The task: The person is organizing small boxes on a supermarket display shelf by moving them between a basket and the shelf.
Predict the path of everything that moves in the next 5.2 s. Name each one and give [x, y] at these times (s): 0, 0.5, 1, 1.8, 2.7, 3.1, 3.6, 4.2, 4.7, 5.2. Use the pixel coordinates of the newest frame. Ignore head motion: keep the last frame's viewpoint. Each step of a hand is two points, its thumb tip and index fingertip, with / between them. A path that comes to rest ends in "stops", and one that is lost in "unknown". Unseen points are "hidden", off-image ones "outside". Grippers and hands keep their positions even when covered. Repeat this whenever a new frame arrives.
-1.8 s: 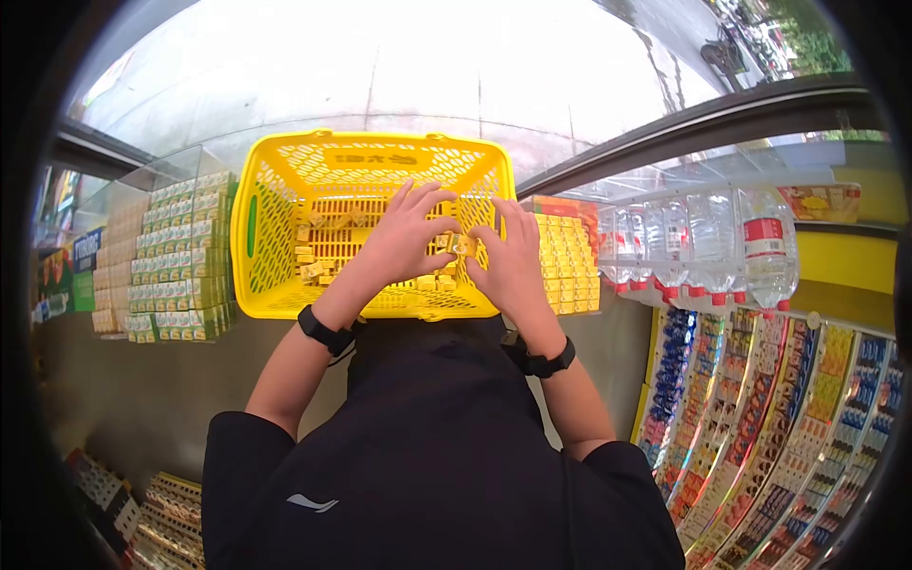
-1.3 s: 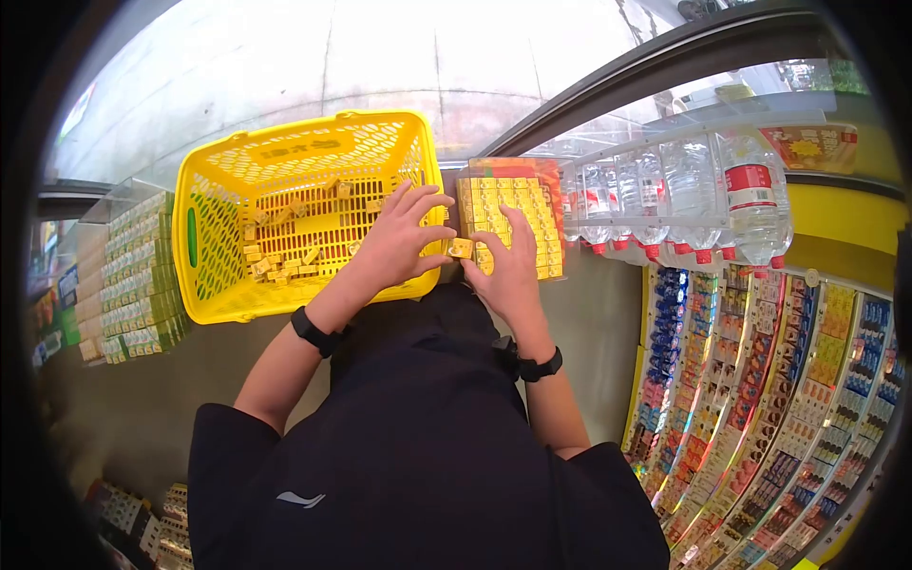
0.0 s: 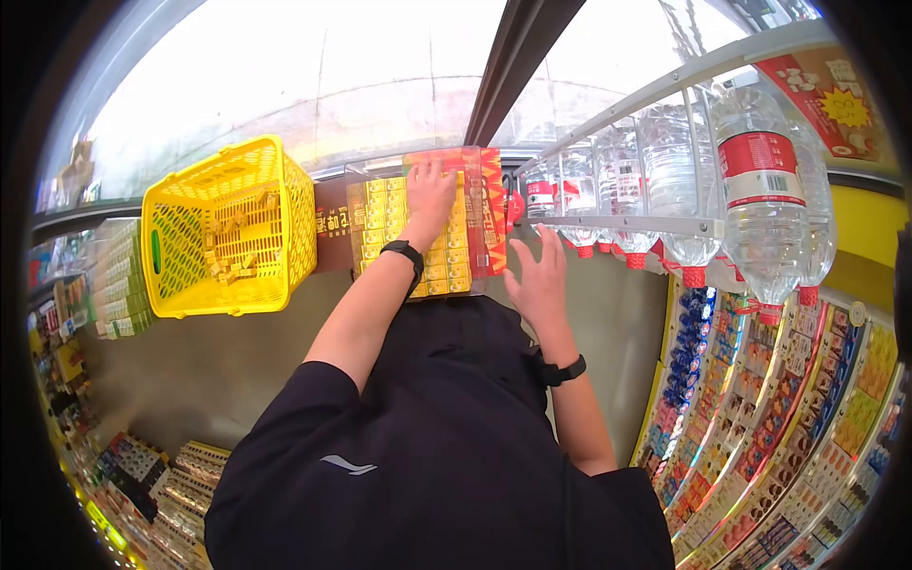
small yellow box: hidden hidden hidden hidden hidden hidden hidden hidden [228, 219] [216, 254]
left hand: [451, 180]/[451, 169] [448, 187]/[452, 165] [468, 190]/[468, 161] [472, 194]/[467, 172] [319, 236]/[317, 196] [211, 243]/[204, 212] [193, 209]/[192, 191] [227, 220]/[232, 208] [222, 220]/[227, 201] [210, 261]/[215, 245]
right hand: [510, 268]/[516, 238] [506, 260]/[512, 232] [517, 254]/[525, 226] [522, 251]/[532, 223] [341, 254]/[333, 222] [213, 245]/[201, 220] [170, 211]/[168, 199] [254, 261]/[250, 256] [230, 243]/[233, 234] [219, 260]/[222, 247]

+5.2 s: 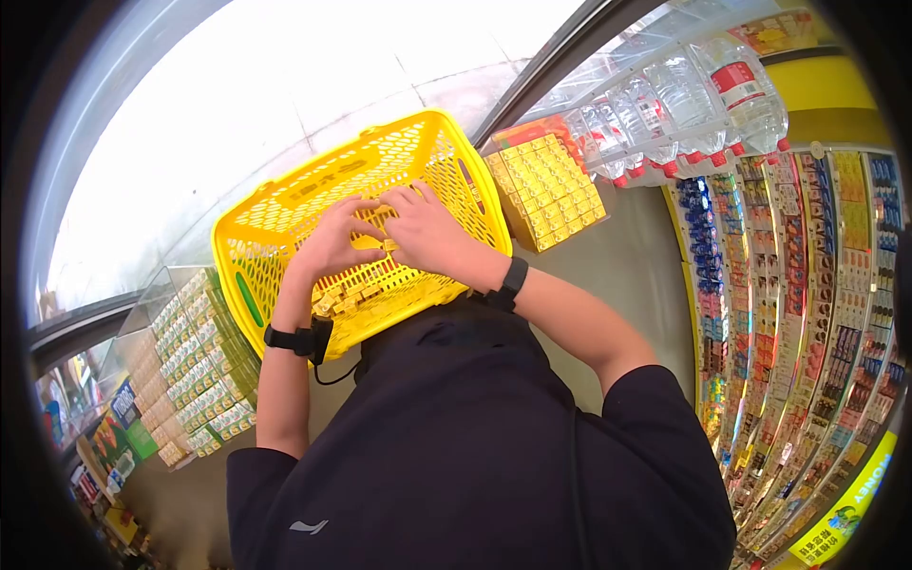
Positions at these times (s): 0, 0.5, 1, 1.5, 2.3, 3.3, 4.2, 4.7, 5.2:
small yellow box: [389, 244] [480, 217] [568, 191] [568, 184] [516, 159] [501, 163] hidden hidden hidden
left hand: [380, 257]/[379, 238] [465, 220]/[456, 212] [563, 204]/[552, 205] [558, 190]/[560, 174] [512, 190]/[496, 163] [526, 192]/[515, 162] [340, 211]/[329, 178] [355, 239]/[345, 211] [352, 241]/[344, 207]
right hand: [400, 247]/[401, 230] [499, 229]/[504, 205] [579, 195]/[585, 179] [576, 182]/[577, 169] [515, 164]/[510, 149] [503, 163]/[501, 153] [322, 188]/[314, 172] [365, 214]/[372, 190] [356, 214]/[367, 194]

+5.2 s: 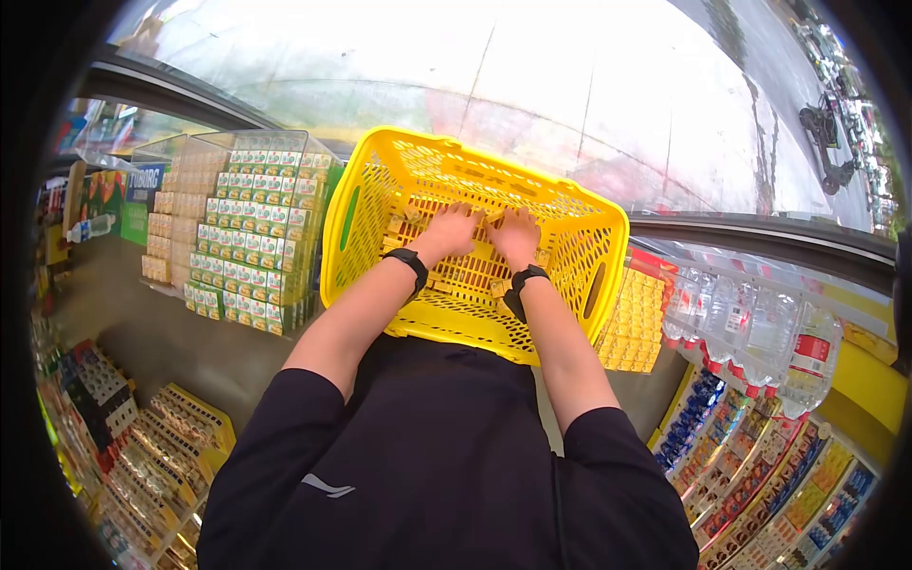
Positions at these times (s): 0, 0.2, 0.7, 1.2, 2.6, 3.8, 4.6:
small yellow box: hidden [496, 221] [534, 264] [585, 312] [626, 278] hidden hidden
left hand: [466, 240]/[481, 207] [476, 232]/[493, 204] [519, 266]/[530, 250] [573, 312]/[584, 297] [629, 308]/[646, 291] [583, 286]/[601, 264] [497, 225]/[508, 194]
right hand: [485, 220]/[505, 211] [483, 224]/[506, 223] [536, 277]/[553, 257] [587, 321]/[601, 307] [631, 286]/[635, 273] [637, 304]/[641, 294] [509, 210]/[516, 199]

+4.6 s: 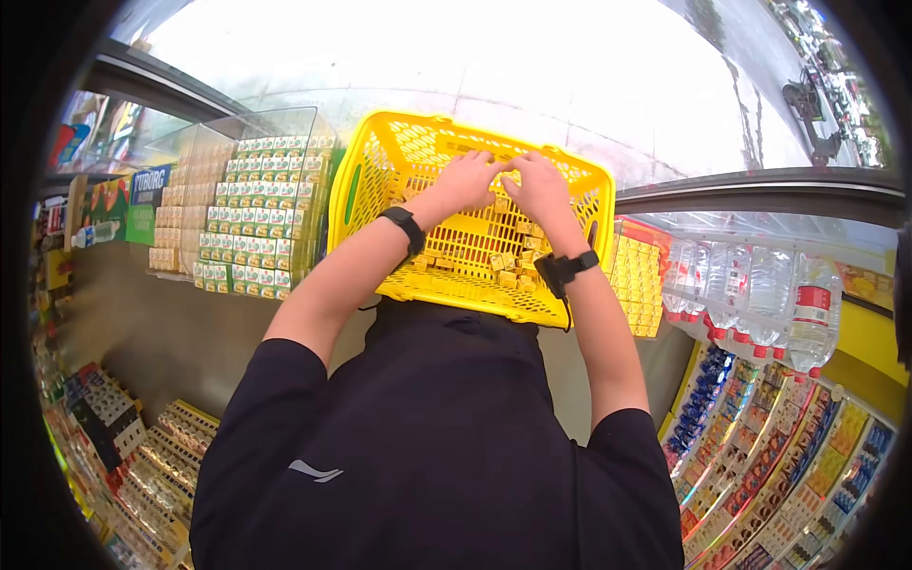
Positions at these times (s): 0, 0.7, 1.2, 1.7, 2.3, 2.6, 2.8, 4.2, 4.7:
small yellow box: hidden hidden [509, 213] [558, 264] [636, 332] [645, 339] [649, 337] [637, 251] [629, 248]
left hand: [491, 199]/[499, 170] [474, 225]/[475, 190] [497, 215]/[500, 196] [543, 263]/[551, 249] [619, 336]/[630, 326] [631, 340]/[644, 330] [630, 341]/[643, 331] [627, 282]/[621, 250] [627, 284]/[620, 252]
right hand: [501, 181]/[507, 170] [497, 208]/[508, 201] [509, 222]/[515, 200] [565, 276]/[576, 257] [640, 342]/[650, 326] [647, 348]/[660, 332] [652, 347]/[665, 329] [646, 256]/[648, 248] [634, 254]/[633, 246]

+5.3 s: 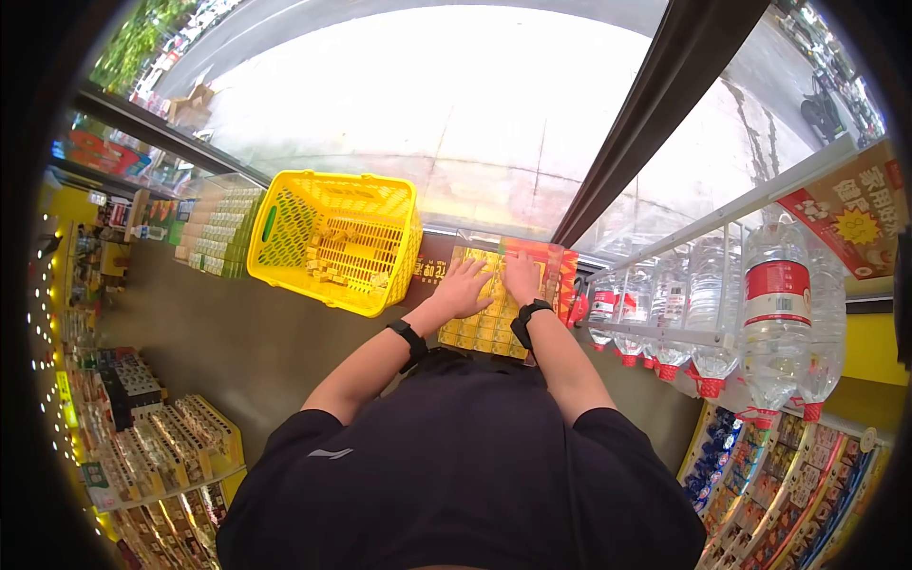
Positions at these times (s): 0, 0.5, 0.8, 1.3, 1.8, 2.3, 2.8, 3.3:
left hand: [488, 298]/[489, 267] [446, 276]/[450, 247] [388, 280]/[394, 255] [351, 271]/[353, 245] [338, 260]/[338, 235] [310, 228]/[313, 204] [334, 222]/[341, 207] [344, 237]/[346, 229]
right hand: [503, 270]/[507, 256] [484, 278]/[490, 258] [478, 281]/[490, 262] [493, 282]/[506, 263] [492, 281]/[503, 265] [456, 251]/[466, 240] [314, 195]/[319, 189] [350, 238]/[351, 224]

